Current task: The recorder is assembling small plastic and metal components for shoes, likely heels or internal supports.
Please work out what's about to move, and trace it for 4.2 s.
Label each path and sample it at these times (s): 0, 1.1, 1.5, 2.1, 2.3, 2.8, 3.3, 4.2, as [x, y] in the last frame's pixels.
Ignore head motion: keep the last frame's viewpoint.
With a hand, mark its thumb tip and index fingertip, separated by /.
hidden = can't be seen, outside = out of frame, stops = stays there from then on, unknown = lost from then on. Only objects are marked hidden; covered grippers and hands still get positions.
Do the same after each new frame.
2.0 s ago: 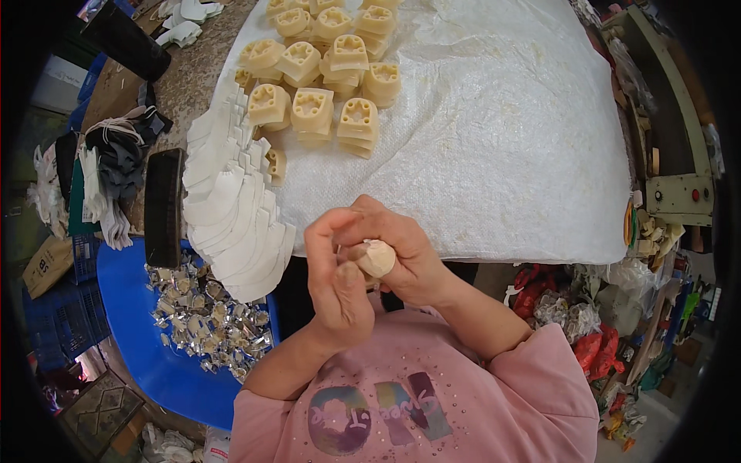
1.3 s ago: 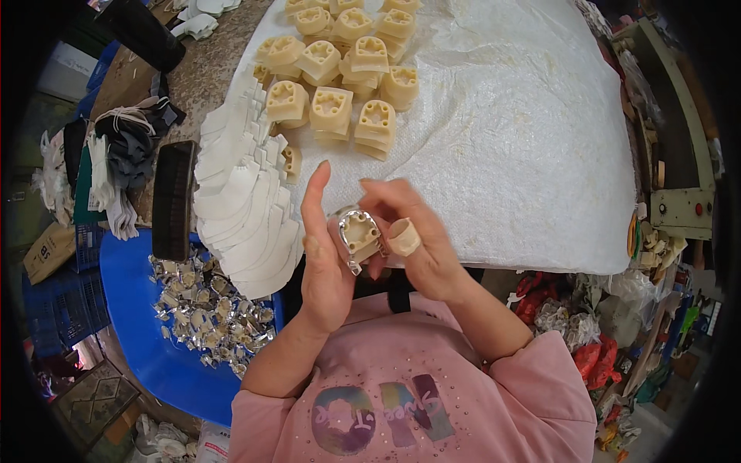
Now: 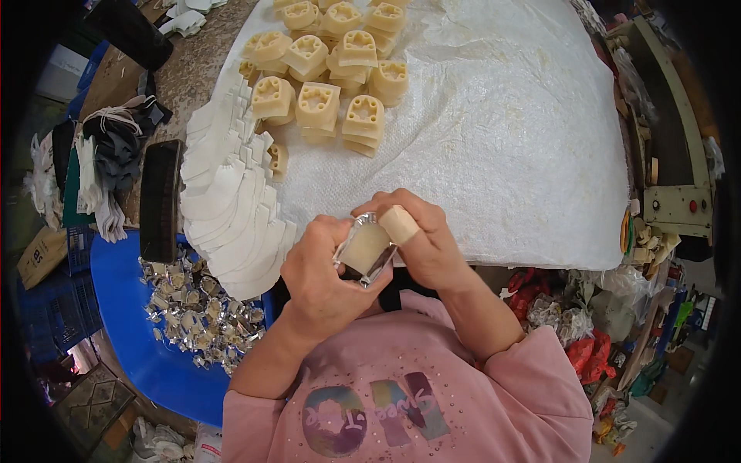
heel block wrapped in silver foil: [365, 249] [197, 272] hidden hidden hidden hidden hidden hidden
beige plastic heel block: [364, 115] [364, 115] [364, 115] [364, 115] [364, 115] [391, 98] [372, 212] [356, 240]
white-backed silver foil strip: hidden hidden hidden [265, 215] [295, 214] [366, 177] [313, 201] [307, 227]
left hand: [383, 254]/[352, 229] [212, 272]/[181, 267] [197, 281]/[174, 261] [285, 248]/[277, 208] [292, 216]/[317, 190] [367, 184]/[373, 160] [312, 204]/[336, 178] [311, 236]/[347, 203]
right hand: [382, 224]/[356, 223] [278, 198]/[257, 171] [232, 192]/[214, 175] [323, 211]/[304, 205] [376, 173]/[358, 151] [406, 113]/[399, 91] [379, 222]/[387, 186] [373, 228]/[369, 223]

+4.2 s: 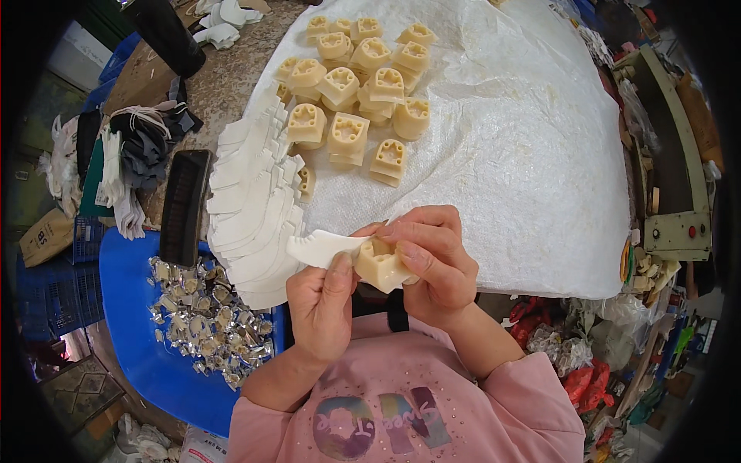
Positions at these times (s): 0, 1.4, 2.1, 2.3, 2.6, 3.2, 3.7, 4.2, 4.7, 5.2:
beige plastic heel block: [381, 262] [380, 258] [370, 259] [339, 242] [376, 273] [377, 262] [383, 281] [375, 258] [382, 261] [395, 249]
white-backed silver foil strip: [336, 247] [363, 261] [362, 258] [362, 218] [391, 251] [374, 252] [388, 269] [372, 243] [371, 260] [379, 251]
left hand: [338, 255]/[371, 228] [360, 262]/[360, 240] [369, 265]/[367, 266] [335, 259]/[335, 254] [366, 285]/[367, 281] [370, 276]/[374, 272] [372, 286]/[366, 295] [366, 259]/[359, 244] [384, 261]/[379, 255] [373, 295]/[376, 258]
right hand: [394, 252]/[395, 247] [393, 264]/[383, 254] [384, 272]/[383, 263] [389, 270]/[394, 250] [417, 249]/[399, 237] [403, 261]/[382, 248] [386, 286]/[378, 247] [389, 258]/[373, 232] [392, 253]/[393, 246] [395, 268]/[394, 211]

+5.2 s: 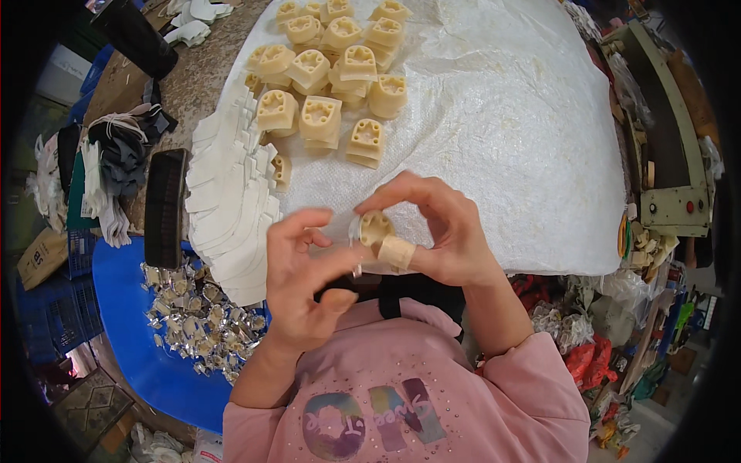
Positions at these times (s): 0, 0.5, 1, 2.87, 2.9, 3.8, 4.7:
beige plastic heel block: [375, 234] [358, 258] [357, 265] [357, 263] [360, 264] [320, 248] hidden
white-backed silver foil strip: [358, 237] [350, 241] [351, 256] [357, 244] [361, 243] [330, 232] hidden
left hand: [354, 284]/[355, 245] [339, 257]/[350, 210] [338, 266]/[326, 204] [372, 266]/[344, 236] [374, 266]/[344, 238] [341, 250]/[300, 230] [244, 267]/[236, 254]
right hand: [378, 254]/[372, 193] [364, 250]/[356, 219] [340, 267]/[326, 252] [377, 235]/[356, 235] [377, 237]/[355, 236] [345, 234]/[330, 206] [224, 225]/[211, 218]

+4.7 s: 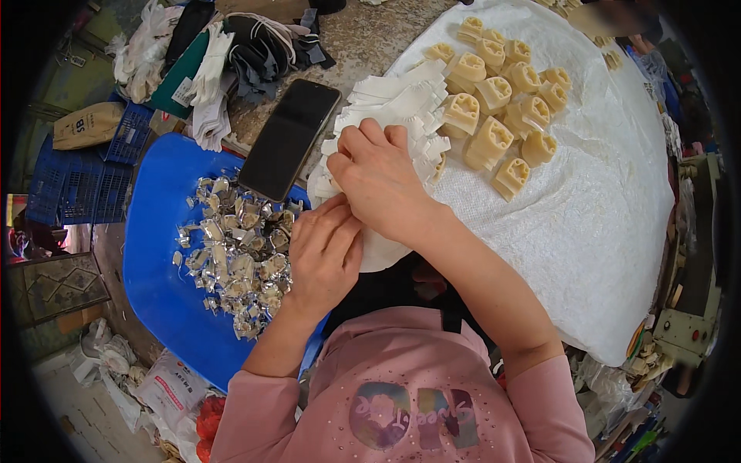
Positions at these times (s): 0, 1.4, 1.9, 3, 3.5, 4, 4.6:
beige plastic heel block: [514, 176] [511, 170] [516, 172] [524, 228] [514, 267] [505, 264] [493, 248]
white-backed silver foil strip: hidden [499, 228] [509, 228] [449, 222] [471, 236] stops
left hand: [353, 232]/[359, 216] [498, 229]/[508, 218] [498, 228]/[508, 210] [441, 211]/[459, 207] [473, 234]/[495, 227] [472, 243]/[491, 233] [460, 235]/[464, 230]
right hand: [351, 183]/[342, 170] [513, 207]/[515, 178] [512, 201]/[517, 174] [524, 248]/[530, 219] [506, 266]/[531, 257] [495, 267]/[519, 257] [495, 268]/[503, 258]

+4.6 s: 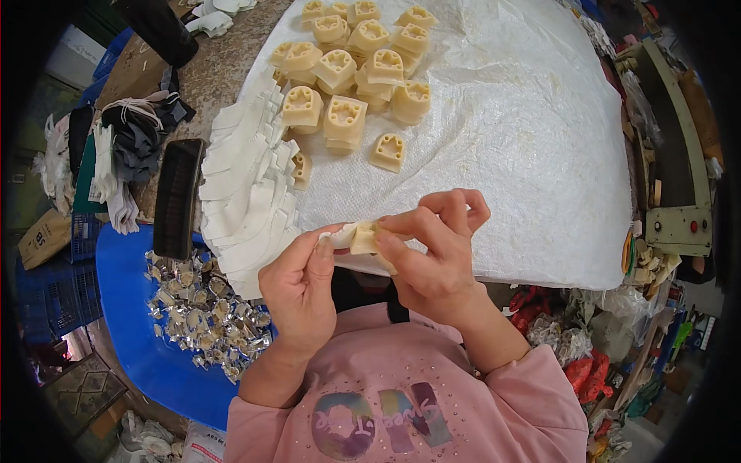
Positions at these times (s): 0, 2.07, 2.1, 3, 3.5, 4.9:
beige plastic heel block: [367, 238] [387, 271] [388, 268] [385, 272] [381, 250] [370, 260]
white-backed silver foil strip: [345, 236] [398, 248] [399, 248] [392, 259] [372, 235] [359, 239]
left hand: [325, 239]/[339, 227] [372, 278]/[374, 278] [373, 276]/[374, 276] [373, 277]/[371, 283] [370, 249]/[366, 238] [364, 260]/[367, 209]
right hand: [389, 254]/[383, 245] [431, 252]/[407, 238] [434, 255]/[408, 240] [394, 277]/[377, 232] [391, 247]/[380, 226] [371, 277]/[371, 234]

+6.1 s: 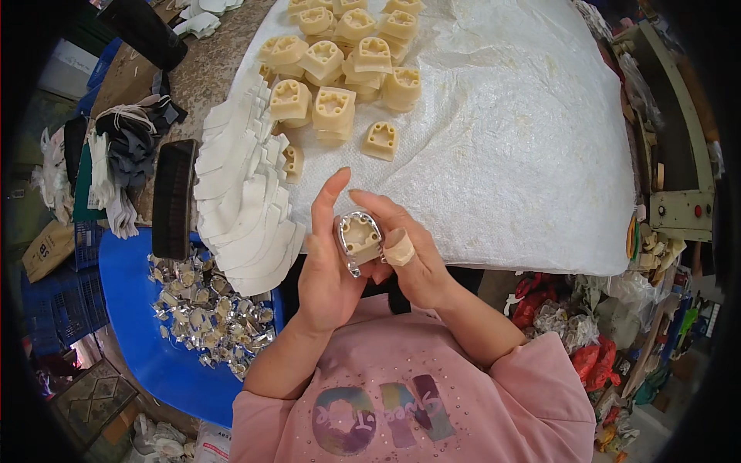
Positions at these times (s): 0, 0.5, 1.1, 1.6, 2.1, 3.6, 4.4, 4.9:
white-backed silver foil strip: [357, 219] [373, 232] [366, 262] [373, 221] [363, 217] hidden hidden hidden
white-backed silver foil strip: hidden hidden hidden hidden hidden [248, 110] [237, 214] [248, 212]
white-backed silver foil strip: hidden hidden hidden hidden hidden [251, 113] [241, 249] [296, 255]
left hand: [298, 225]/[344, 176] [383, 249]/[358, 200] [372, 258]/[365, 218] [390, 243]/[359, 222] [379, 235]/[345, 222] [253, 225]/[248, 205] [223, 227]/[243, 203] [219, 226]/[212, 198]
right hand: [377, 238]/[355, 208] [378, 235]/[377, 211] [378, 223]/[375, 225] [383, 219]/[363, 209] [375, 220]/[357, 202] [278, 156]/[272, 141] [297, 237]/[279, 224] [332, 249]/[323, 247]

